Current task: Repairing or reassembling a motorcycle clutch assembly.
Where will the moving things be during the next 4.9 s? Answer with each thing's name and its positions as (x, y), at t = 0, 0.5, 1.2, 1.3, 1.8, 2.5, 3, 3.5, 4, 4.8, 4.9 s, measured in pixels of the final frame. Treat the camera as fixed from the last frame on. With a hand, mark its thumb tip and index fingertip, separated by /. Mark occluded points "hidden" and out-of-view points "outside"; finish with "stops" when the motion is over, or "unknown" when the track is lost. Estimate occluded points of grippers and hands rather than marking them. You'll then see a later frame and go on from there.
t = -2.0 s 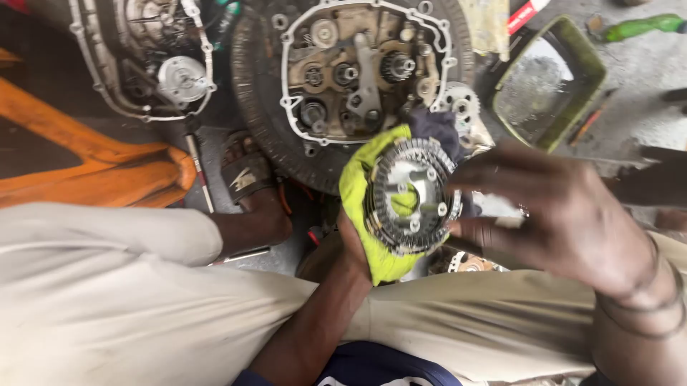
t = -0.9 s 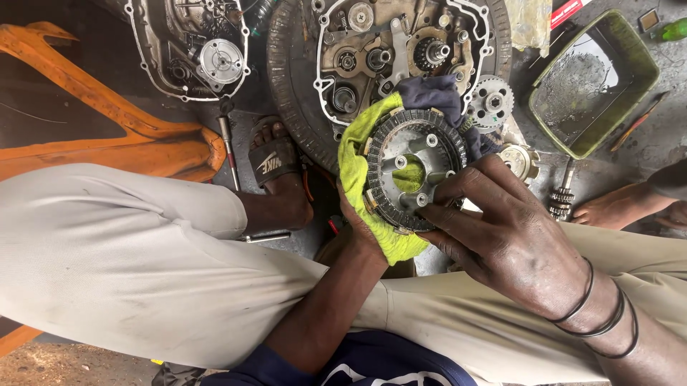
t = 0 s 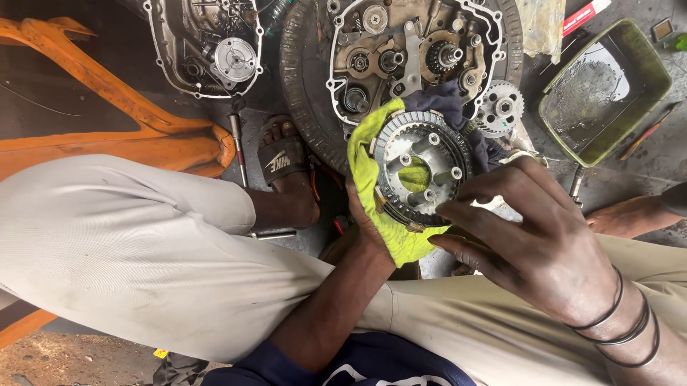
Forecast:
clutch pressure plate with friction disc stack: (422, 170) (447, 178) (449, 176) (452, 177) (400, 168) (435, 178) (432, 179) (433, 184) (417, 189) (434, 204) (433, 204)
silver splined clutch hub: (500, 108) (500, 108) (500, 108) (500, 108) (500, 108) (503, 103) (526, 143) (498, 181) (452, 188) (443, 207) (441, 207)
neon yellow and navy rag: (386, 188) (407, 190) (408, 186) (409, 185) (367, 181) (400, 184) (405, 194) (398, 198) (395, 190) (419, 182) (419, 182)
left hand: (359, 150)/(420, 120) (372, 161)/(446, 163) (378, 164)/(442, 166) (380, 165)/(443, 167) (406, 165)/(463, 170) (375, 162)/(419, 154) (379, 160)/(427, 158) (363, 171)/(423, 164) (359, 175)/(426, 157) (411, 191)/(445, 189) (409, 190)/(445, 186)
right hand: (445, 249)/(448, 212) (468, 261)/(421, 223) (454, 260)/(424, 225) (457, 261)/(423, 225) (602, 74)/(611, 58) (484, 133)/(505, 81) (483, 189)/(528, 85) (492, 214)/(529, 116) (446, 277)/(435, 210) (457, 290)/(441, 178) (455, 292)/(441, 175)

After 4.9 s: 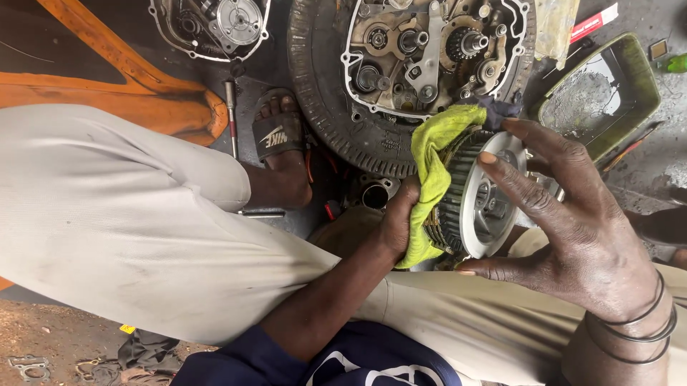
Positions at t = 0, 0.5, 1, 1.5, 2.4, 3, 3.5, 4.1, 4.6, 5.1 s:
clutch pressure plate with friction disc stack: (444, 195) (442, 198) (437, 189) (440, 181) (443, 182) (446, 183) (436, 165) (551, 144) (579, 151) (502, 174)
silver splined clutch hub: (484, 194) (491, 195) (493, 192) (499, 185) (506, 188) (507, 184) (461, 151) hidden hidden hidden
neon yellow and navy rag: (432, 172) (429, 171) (423, 168) (421, 164) (417, 163) (420, 166) (399, 178) (425, 164) (386, 191) (371, 189)
left hand: (422, 179)/(458, 178) (419, 175)/(459, 174) (409, 174)/(457, 165) (407, 165)/(452, 159) (412, 180)/(447, 179) (411, 179)/(446, 158) (371, 152)/(428, 129) (412, 144)/(428, 133) (443, 211)/(436, 172) (401, 146)/(480, 125)
right hand: (473, 284)/(480, 162) (475, 283)/(480, 167) (483, 274)/(479, 174) (487, 266)/(482, 165) (492, 270)/(490, 179) (496, 277)/(498, 170) (448, 228)/(469, 141) (615, 169)/(553, 110) (664, 178)/(613, 134) (584, 187)/(517, 139)

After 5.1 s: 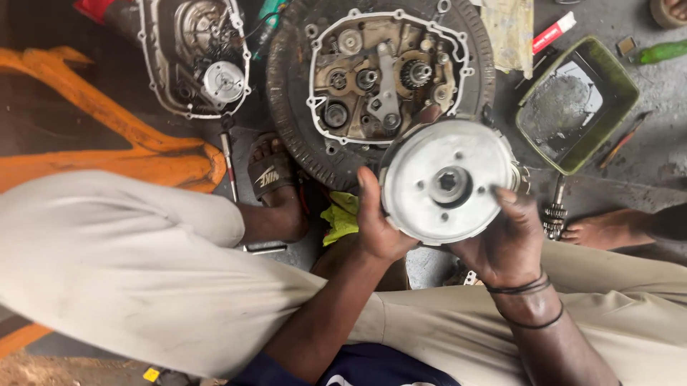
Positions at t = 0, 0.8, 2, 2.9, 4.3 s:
clutch pressure plate with friction disc stack: (449, 182) (415, 186) (428, 189) (426, 185) (424, 191)
silver splined clutch hub: hidden (384, 167) (401, 189) hidden (408, 192)
left hand: (358, 169)/(429, 142) (362, 164)/(404, 138) (375, 166)/(421, 135) (369, 166)/(422, 135) (405, 200)/(414, 139)
right hand: (512, 186)/(459, 150) (420, 248)/(395, 159) (430, 252)/(409, 161) (416, 255)/(397, 156) (455, 261)/(434, 159)

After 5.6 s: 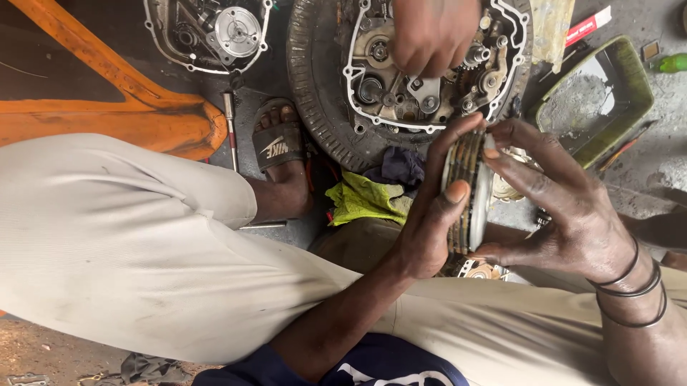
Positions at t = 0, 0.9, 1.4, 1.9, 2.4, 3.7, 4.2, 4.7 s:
clutch pressure plate with friction disc stack: (469, 191) (464, 194) (469, 193) (469, 193) (463, 188) (446, 182) (442, 178) (438, 180)
silver splined clutch hub: (450, 182) hidden hidden hidden (444, 174) (427, 176) (424, 168) (418, 166)
left hand: (454, 191)/(466, 125) (434, 180)/(463, 129) (433, 180)/(465, 128) (442, 184)/(469, 127) (460, 169)/(462, 120) (418, 181)/(440, 123) (417, 169)/(442, 125) (403, 167)/(440, 127)
right hand: (478, 266)/(488, 157) (462, 266)/(481, 147) (469, 271)/(480, 157) (469, 260)/(488, 151) (477, 256)/(481, 144) (463, 267)/(466, 143) (448, 255)/(462, 134) (451, 262)/(473, 133)

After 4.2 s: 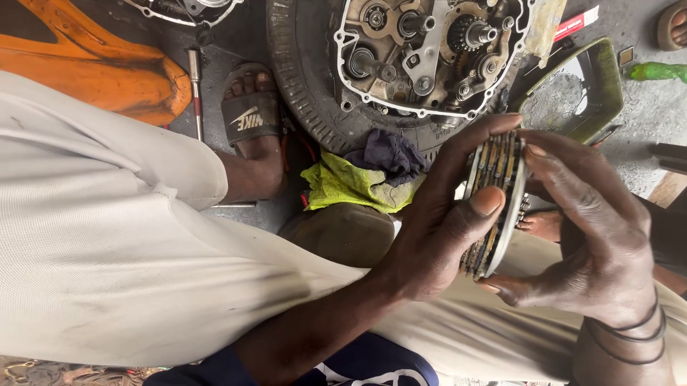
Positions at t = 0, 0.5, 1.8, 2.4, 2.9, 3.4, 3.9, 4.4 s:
clutch pressure plate with friction disc stack: (495, 204) (488, 205) (483, 206) (476, 195) (463, 191) (556, 232) (610, 225) (572, 191)
silver splined clutch hub: (472, 188) (463, 184) (463, 180) hidden hidden hidden (573, 185) hidden
left hand: (481, 196)/(497, 136) (460, 190)/(491, 137) (466, 186)/(495, 136) (453, 165)/(484, 131) (404, 131)/(478, 139) (518, 130)/(575, 164) (665, 214)/(613, 115) (539, 132)/(569, 110)
right hand: (482, 291)/(532, 154) (487, 301)/(541, 152) (471, 285)/(514, 158) (457, 269)/(519, 149) (450, 258)/(500, 149) (575, 321)/(594, 208) (594, 322)/outside (547, 295)/(639, 150)

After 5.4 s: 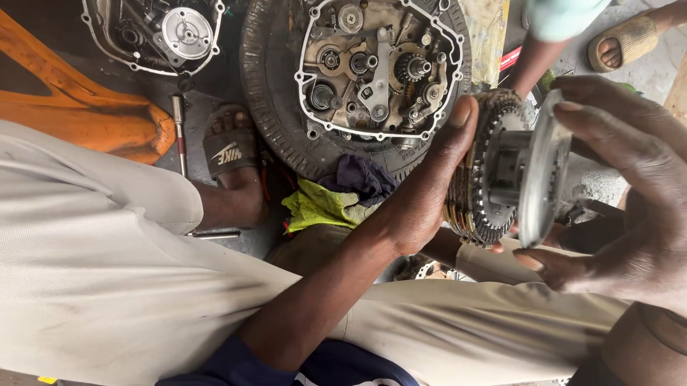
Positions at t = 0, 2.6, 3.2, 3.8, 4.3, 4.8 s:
clutch pressure plate with friction disc stack: (507, 168) (524, 154) (524, 164) (504, 179) (478, 150) (564, 146)
silver splined clutch hub: hidden (496, 156) (492, 156) hidden hidden (566, 155)
left hand: (453, 100)/(486, 100) (526, 179)/(496, 108) (518, 202)/(500, 102) (483, 171)/(512, 102) (432, 152)/(433, 82) (457, 150)/(436, 107)

